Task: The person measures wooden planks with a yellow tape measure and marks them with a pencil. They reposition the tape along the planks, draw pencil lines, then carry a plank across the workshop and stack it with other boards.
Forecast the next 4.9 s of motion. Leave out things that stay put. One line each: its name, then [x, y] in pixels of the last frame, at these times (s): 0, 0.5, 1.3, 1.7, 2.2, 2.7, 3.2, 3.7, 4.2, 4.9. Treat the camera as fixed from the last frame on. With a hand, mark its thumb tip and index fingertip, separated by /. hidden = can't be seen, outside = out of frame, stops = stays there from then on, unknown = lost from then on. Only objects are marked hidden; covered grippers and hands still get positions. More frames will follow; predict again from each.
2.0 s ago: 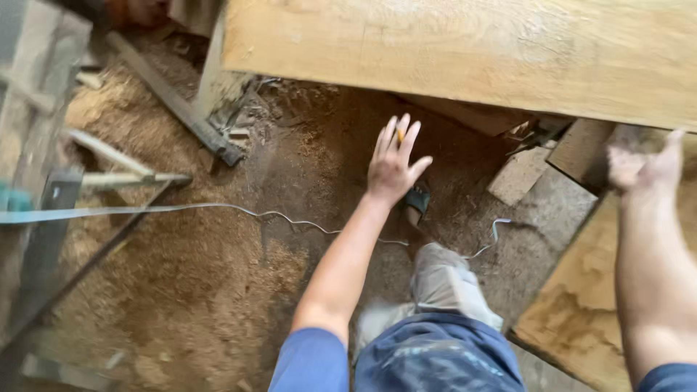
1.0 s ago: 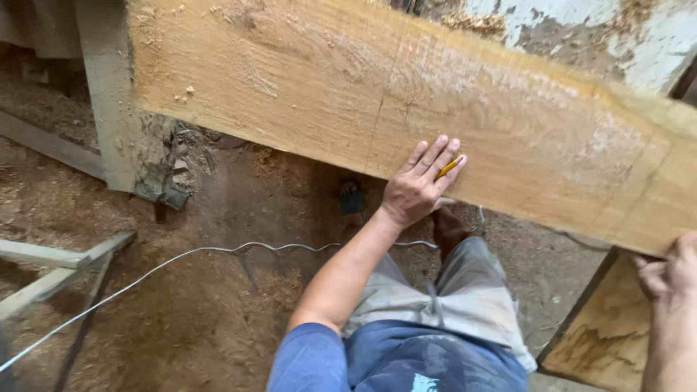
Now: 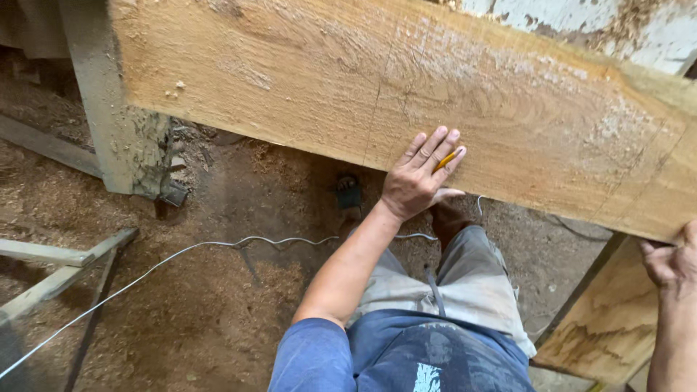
long wooden plank: [419, 98] [413, 100] [410, 106] [424, 104] [423, 105] [419, 107] [430, 109] [433, 114] [443, 123] [554, 260]
yellow pencil: [446, 160] [449, 161] [453, 163] [451, 163] [452, 161] [449, 159] [446, 158] [446, 155] [445, 152] [449, 284]
left hand: [462, 191]/[463, 145] [464, 194]/[464, 147] [469, 196]/[467, 149] [471, 196]/[467, 152] [472, 195]/[469, 151] [470, 198]/[467, 149] [469, 200]/[464, 149] [466, 199]/[463, 146] [470, 200]/[466, 142] [444, 289]/[461, 272]
right hand: outside/[675, 189] outside/[669, 188] [693, 208]/[666, 191] [678, 219]/[656, 202] [668, 217]/[647, 201] [661, 218]/[643, 201] [647, 222]/[634, 205] [647, 219]/[635, 201] [647, 210]/[638, 191] [655, 286]/[639, 276]

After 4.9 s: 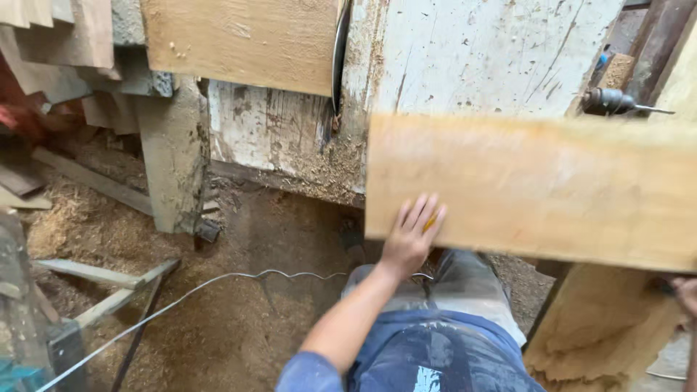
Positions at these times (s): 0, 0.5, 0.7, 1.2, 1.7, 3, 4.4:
long wooden plank: [539, 187] [447, 207] [418, 192] [367, 200] stops
short wooden board offcut: [242, 41] [242, 41] [242, 41] [239, 43] [154, 192] outside outside
yellow pencil: [430, 222] [291, 255] [199, 205] [154, 253] [100, 310] hidden outside
left hand: [426, 230]/[441, 207] [307, 278]/[294, 245] [232, 200]/[220, 194] [145, 53]/[162, 50] [136, 297]/[127, 295] outside outside
right hand: [691, 236]/[674, 232] [510, 231]/[504, 237] [490, 220]/[490, 229] [401, 297]/[413, 296] [197, 190]/[187, 204] outside outside

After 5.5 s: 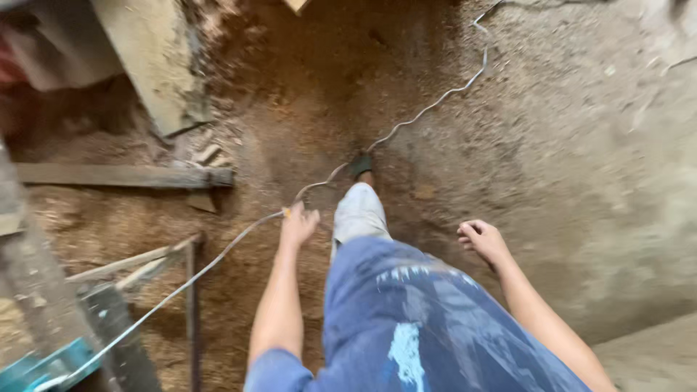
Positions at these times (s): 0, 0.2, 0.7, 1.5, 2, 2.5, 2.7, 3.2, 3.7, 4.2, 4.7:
long wooden plank: [296, 5] [296, 5] outside [385, 12] [373, 4] [374, 3] [372, 5] [367, 2] outside outside outside
yellow pencil: [285, 211] [331, 97] hidden hidden hidden hidden hidden hidden outside outside outside
left hand: [319, 207]/[307, 207] [366, 95]/[355, 92] outside outside outside outside outside outside outside outside outside
right hand: [460, 222]/[457, 226] [503, 143]/[501, 153] outside outside outside outside outside outside outside outside outside

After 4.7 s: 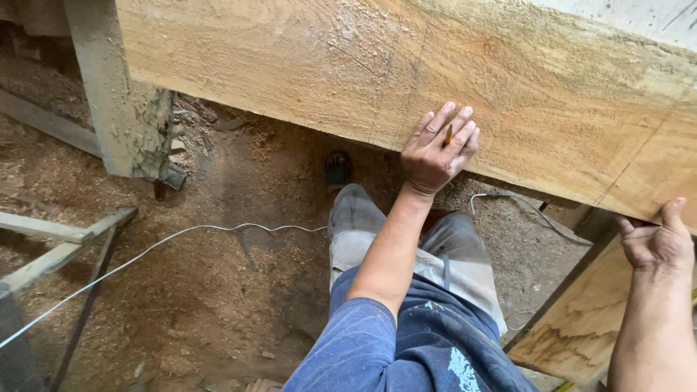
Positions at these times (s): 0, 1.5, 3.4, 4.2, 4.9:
long wooden plank: [425, 87] [443, 100] [527, 169] [462, 205] [462, 205]
short wooden board offcut: hidden hidden [279, 114] [249, 69] outside
yellow pencil: [448, 136] [444, 136] [451, 145] [258, 256] outside
left hand: [473, 130]/[473, 121] [468, 131]/[466, 122] [476, 158]/[471, 148] [140, 51]/[166, 59] [73, 370]/[24, 372]
right hand: [688, 196]/[660, 180] [669, 212]/[647, 195] [651, 187]/[633, 178] [495, 286]/[505, 283] [137, 348]/[146, 274]

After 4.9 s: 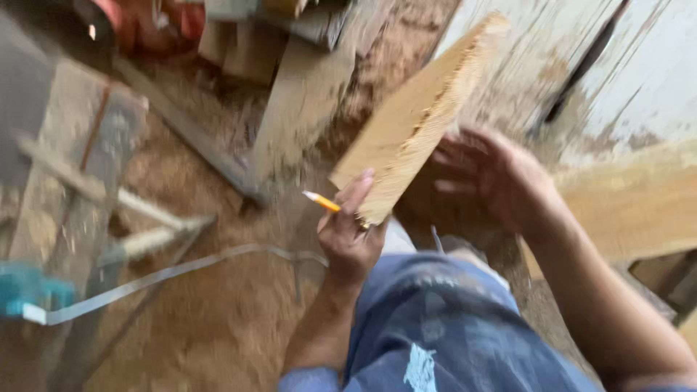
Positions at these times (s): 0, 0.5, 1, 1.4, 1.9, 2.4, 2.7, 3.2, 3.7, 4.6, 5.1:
long wooden plank: [621, 201] hidden hidden hidden hidden hidden hidden hidden hidden [534, 235] [454, 166]
short wooden board offcut: [419, 120] [298, 373] outside outside outside hidden hidden hidden hidden hidden hidden
yellow pencil: [322, 201] hidden hidden hidden hidden hidden hidden hidden [415, 309] hidden hidden
left hand: [390, 189]/[366, 170] outside outside outside outside outside outside outside [437, 333]/[436, 317] [401, 237]/[389, 237] [352, 155]/[352, 156]
right hand: [511, 148]/[463, 127] [370, 320]/[350, 309] [233, 390]/[219, 381] outside outside outside/[199, 374] outside outside outside outside/[696, 279] unknown

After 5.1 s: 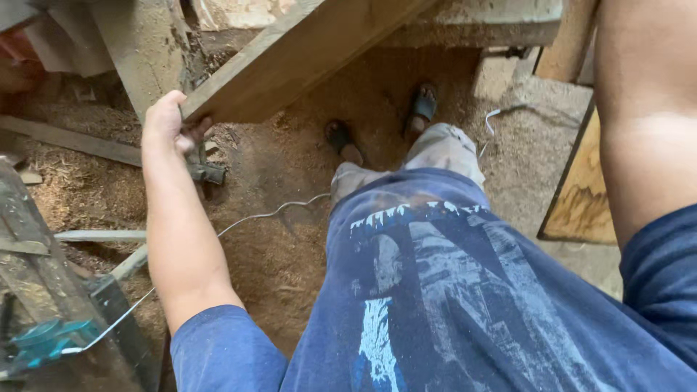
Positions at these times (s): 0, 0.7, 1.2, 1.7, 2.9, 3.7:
long wooden plank: [310, 49] [418, 40] [391, 47] [358, 36] [374, 11] outside
yellow pencil: hidden [195, 121] [203, 81] [296, 51] [290, 13] outside
left hand: [185, 101]/[192, 101] [212, 115]/[199, 98] [242, 96]/[227, 85] [286, 83]/[294, 53] [281, 54]/[293, 14] [318, 66]/outside

